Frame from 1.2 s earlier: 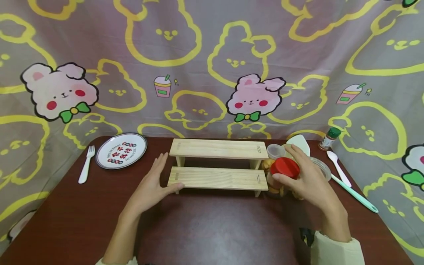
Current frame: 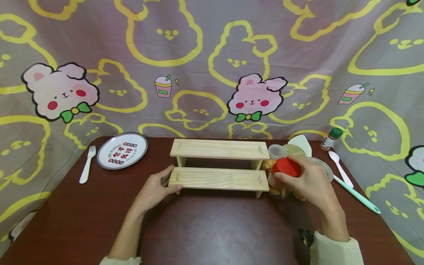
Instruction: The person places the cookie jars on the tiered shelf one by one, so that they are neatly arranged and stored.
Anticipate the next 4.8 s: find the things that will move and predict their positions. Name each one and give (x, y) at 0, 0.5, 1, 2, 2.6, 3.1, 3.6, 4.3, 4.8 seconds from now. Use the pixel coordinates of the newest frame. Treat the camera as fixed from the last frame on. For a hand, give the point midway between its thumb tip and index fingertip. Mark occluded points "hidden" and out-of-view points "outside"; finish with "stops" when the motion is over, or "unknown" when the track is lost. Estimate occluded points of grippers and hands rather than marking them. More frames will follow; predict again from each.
red-lidded cookie jar: (282, 175) (286, 166) (262, 155) (220, 141) (199, 135) (193, 133) (189, 133) stops
right hand: (281, 166) (292, 152) (268, 140) (221, 125) (196, 119) (189, 117) (181, 116) (180, 115) (180, 112)

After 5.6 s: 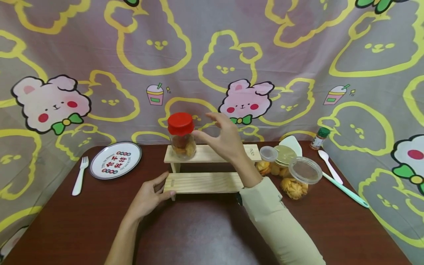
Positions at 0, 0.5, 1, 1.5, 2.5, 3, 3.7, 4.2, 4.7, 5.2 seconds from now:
large clear-lidded cookie jar: (299, 179) (299, 179) (299, 179) (299, 179) (299, 179) (299, 179) (302, 177) (302, 170) (294, 162) (283, 157)
right hand: (199, 124) (235, 128) (267, 137) (292, 148) (302, 165) (300, 169) (303, 167) (305, 156) (297, 148) (288, 141)

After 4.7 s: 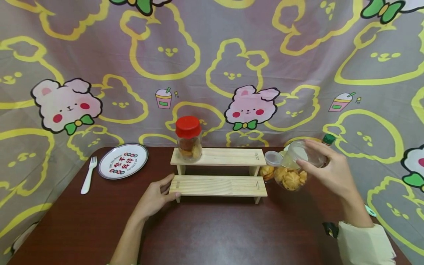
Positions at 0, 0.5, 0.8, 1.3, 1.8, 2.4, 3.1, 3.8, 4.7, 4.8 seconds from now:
large clear-lidded cookie jar: (299, 166) (288, 161) (279, 154) (261, 144) (253, 141) (249, 140) stops
right hand: (302, 153) (293, 146) (284, 139) (265, 131) (254, 127) (249, 126) (246, 125) (246, 126) (263, 135) (267, 139)

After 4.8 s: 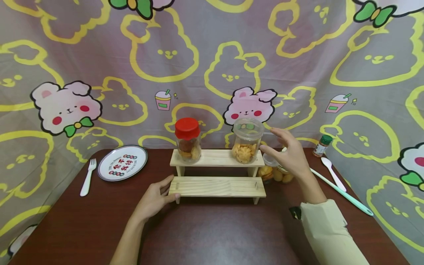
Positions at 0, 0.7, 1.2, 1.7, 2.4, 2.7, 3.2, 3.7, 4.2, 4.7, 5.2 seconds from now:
small clear cookie jar: (268, 167) (268, 167) (269, 166) (269, 166) (274, 167) (275, 165) (266, 167) (252, 168) (242, 169) (226, 173) (215, 169)
right hand: (265, 139) (271, 153) (268, 158) (268, 160) (275, 155) (277, 153) (269, 153) (255, 156) (243, 159) (226, 163) (214, 161)

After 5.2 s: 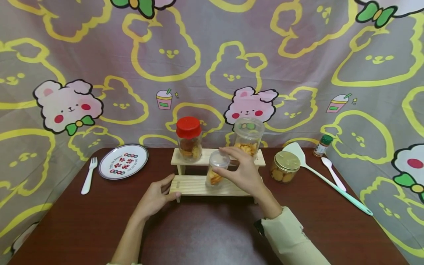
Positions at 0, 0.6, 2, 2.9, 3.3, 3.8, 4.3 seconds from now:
small clear cookie jar: (216, 169) (203, 169) (193, 170) stops
right hand: (215, 160) (201, 160) (187, 161) (197, 159) (213, 157) (236, 152) (261, 148)

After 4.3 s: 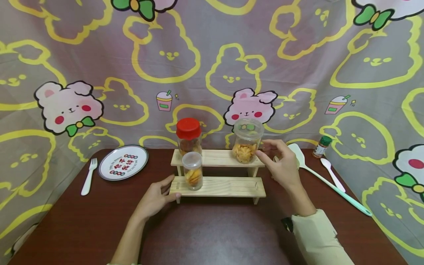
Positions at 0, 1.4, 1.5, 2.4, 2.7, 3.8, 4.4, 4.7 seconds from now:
right hand: (260, 149) (285, 155) (285, 155) (282, 161) (283, 162) (285, 155) (280, 157) (277, 158)

